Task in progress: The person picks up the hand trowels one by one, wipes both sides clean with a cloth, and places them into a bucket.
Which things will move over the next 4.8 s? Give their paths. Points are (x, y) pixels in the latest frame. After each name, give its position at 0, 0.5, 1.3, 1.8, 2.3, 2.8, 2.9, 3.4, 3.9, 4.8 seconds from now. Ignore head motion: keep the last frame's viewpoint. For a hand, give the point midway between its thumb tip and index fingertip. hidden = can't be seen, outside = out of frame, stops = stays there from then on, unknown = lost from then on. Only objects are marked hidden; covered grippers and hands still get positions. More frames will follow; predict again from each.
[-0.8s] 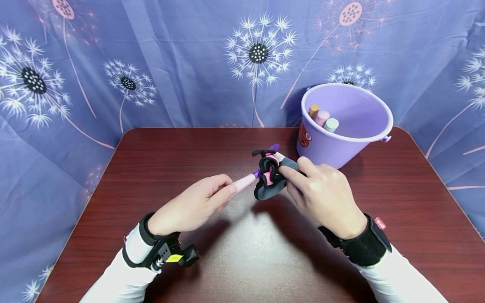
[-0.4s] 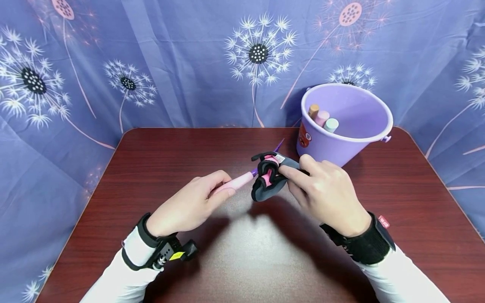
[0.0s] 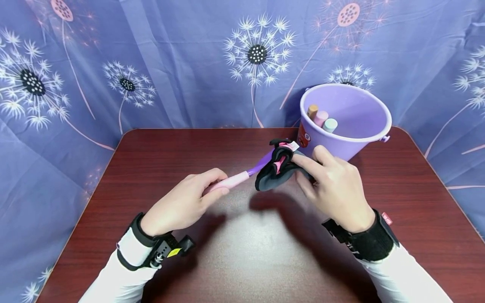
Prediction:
purple trowel with pink handle: (247, 175) (241, 175) (237, 173) (236, 136) (263, 104) (309, 83) (319, 81) (344, 118) (344, 131) (341, 130)
gray and pink cloth: (278, 167) (288, 159) (287, 162) (281, 167) (277, 174) (272, 181) (272, 182) (271, 187) stops
left hand: (231, 190) (223, 189) (216, 183) (217, 150) (238, 114) (284, 81) (296, 78) (351, 99) (354, 121) (354, 120)
right hand: (299, 163) (306, 157) (307, 162) (303, 168) (298, 175) (292, 181) (292, 182) (290, 184) stops

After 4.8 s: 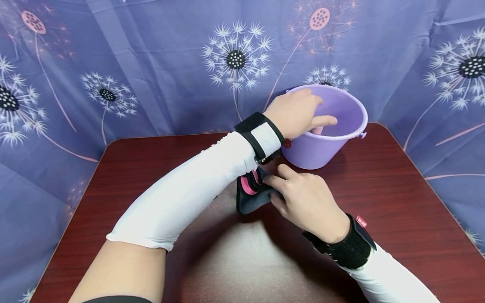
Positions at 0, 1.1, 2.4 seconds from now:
gray and pink cloth: (253, 191) (253, 184) (239, 157)
left hand: (329, 119) (270, 110) (210, 181)
right hand: (273, 187) (273, 182) (256, 156)

